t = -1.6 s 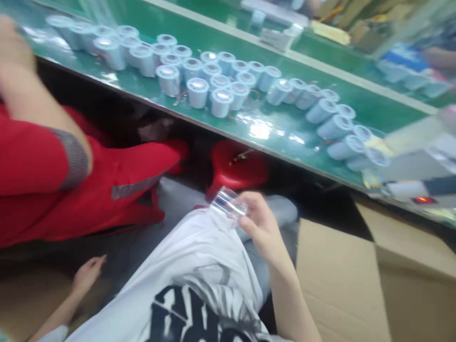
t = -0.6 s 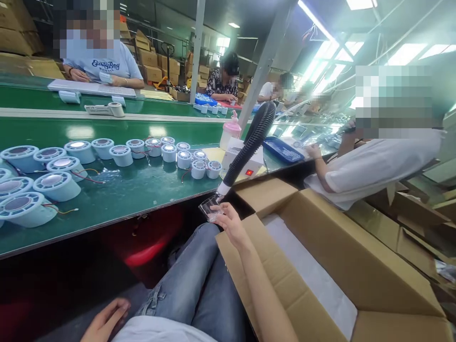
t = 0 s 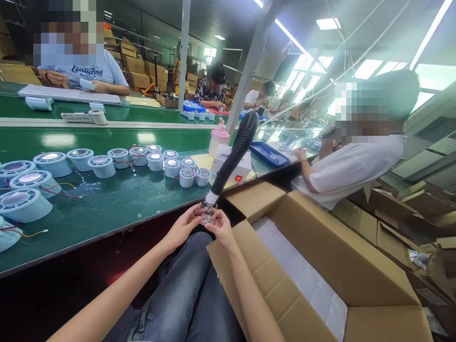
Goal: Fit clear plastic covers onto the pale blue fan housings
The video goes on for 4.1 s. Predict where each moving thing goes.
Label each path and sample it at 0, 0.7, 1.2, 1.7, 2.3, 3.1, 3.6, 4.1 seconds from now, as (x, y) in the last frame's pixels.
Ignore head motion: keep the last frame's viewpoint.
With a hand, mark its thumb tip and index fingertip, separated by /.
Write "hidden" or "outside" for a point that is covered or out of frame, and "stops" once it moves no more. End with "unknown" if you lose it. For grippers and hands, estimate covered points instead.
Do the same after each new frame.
clear plastic cover: (207, 216) (202, 259) (208, 295) (281, 307) hidden hidden hidden hidden
white paper sheet: (303, 276) (303, 276) (303, 276) (303, 276) (303, 276) (293, 255) outside hidden
left hand: (205, 217)/(205, 205) (197, 280)/(206, 250) (202, 337)/(208, 275) (224, 323)/(228, 287) (297, 309)/(303, 287) (282, 287)/(297, 287) (296, 297)/(296, 277) (301, 296)/(300, 272)
right hand: (205, 225)/(215, 221) (207, 276)/(211, 258) (226, 296)/(218, 280) (306, 333)/(299, 305) unknown

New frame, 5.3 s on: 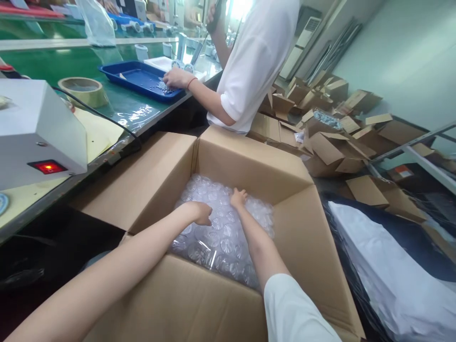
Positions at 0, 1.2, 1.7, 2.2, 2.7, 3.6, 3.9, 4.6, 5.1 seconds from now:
bunch of thin plastic wrappers: hidden (217, 188) (208, 194) (214, 185) (217, 193) (214, 186) (213, 189) (215, 192) (217, 190)
left hand: (212, 226)/(210, 218) (218, 197)/(217, 192) (212, 203)/(208, 198) (216, 193)/(212, 190) (217, 196)/(215, 189) (218, 195)/(214, 192) (213, 196)/(209, 193) (219, 200)/(216, 196) (218, 195)/(216, 187)
right hand: (230, 195)/(234, 192) (220, 180)/(220, 181) (222, 184)/(224, 183) (220, 185)/(220, 185) (221, 191)/(222, 191) (213, 185)/(213, 185) (216, 206)/(218, 204) (211, 192)/(212, 193) (214, 190)/(214, 191)

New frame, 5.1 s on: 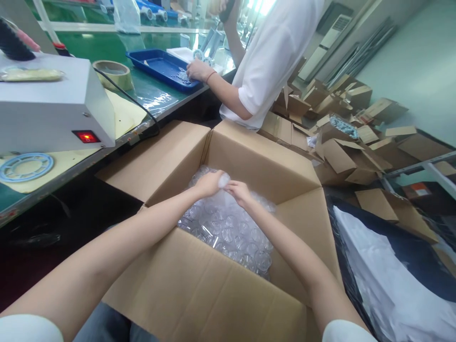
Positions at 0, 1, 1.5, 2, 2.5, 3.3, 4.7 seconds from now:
bunch of thin plastic wrappers: (224, 181) (216, 183) (219, 176) (212, 167) (218, 175) (217, 177) (222, 186)
left hand: (225, 185)/(224, 178) (220, 189)/(218, 183) (225, 183)/(221, 181) (222, 173)/(218, 172) (222, 183)/(218, 180) (220, 184)/(217, 180) (223, 191)/(220, 188)
right hand: (221, 180)/(220, 181) (228, 197)/(230, 194) (222, 184)/(221, 181) (228, 208)/(229, 206) (216, 197)/(216, 196) (220, 208)/(220, 207) (219, 198)/(220, 196)

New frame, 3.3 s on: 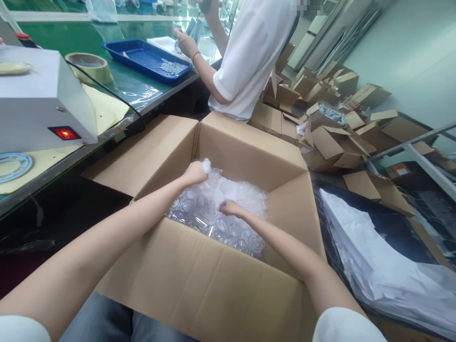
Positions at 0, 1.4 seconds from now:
bunch of thin plastic wrappers: (208, 169) (213, 177)
right hand: (213, 199)/(214, 199) (211, 190)/(212, 188)

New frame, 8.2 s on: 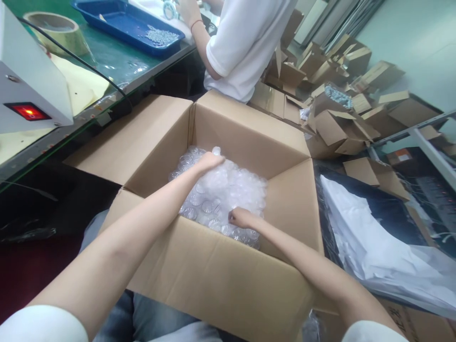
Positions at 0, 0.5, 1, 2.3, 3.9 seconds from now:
bunch of thin plastic wrappers: (219, 161) (215, 153) (243, 180) (234, 169) (235, 174)
left hand: (222, 157)/(218, 158) (213, 142)/(209, 144) (236, 183)/(234, 181) (235, 168)/(232, 164) (233, 172)/(230, 167)
right hand: (227, 220)/(229, 217) (211, 218)/(212, 217) (231, 181)/(228, 182) (237, 166)/(239, 165) (245, 167)/(246, 167)

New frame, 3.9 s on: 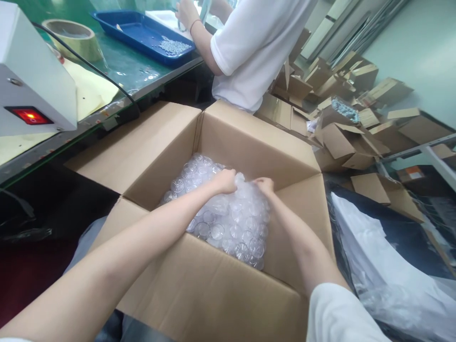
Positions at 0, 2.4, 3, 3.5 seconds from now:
bunch of thin plastic wrappers: (241, 186) (238, 170) (237, 179) (240, 186)
left hand: (239, 184)/(236, 178) (239, 161)/(236, 162) (240, 170)/(235, 172) (242, 179)/(237, 178)
right hand: (251, 178)/(252, 178) (249, 187)/(251, 187) (244, 173)/(243, 173) (245, 185)/(246, 185)

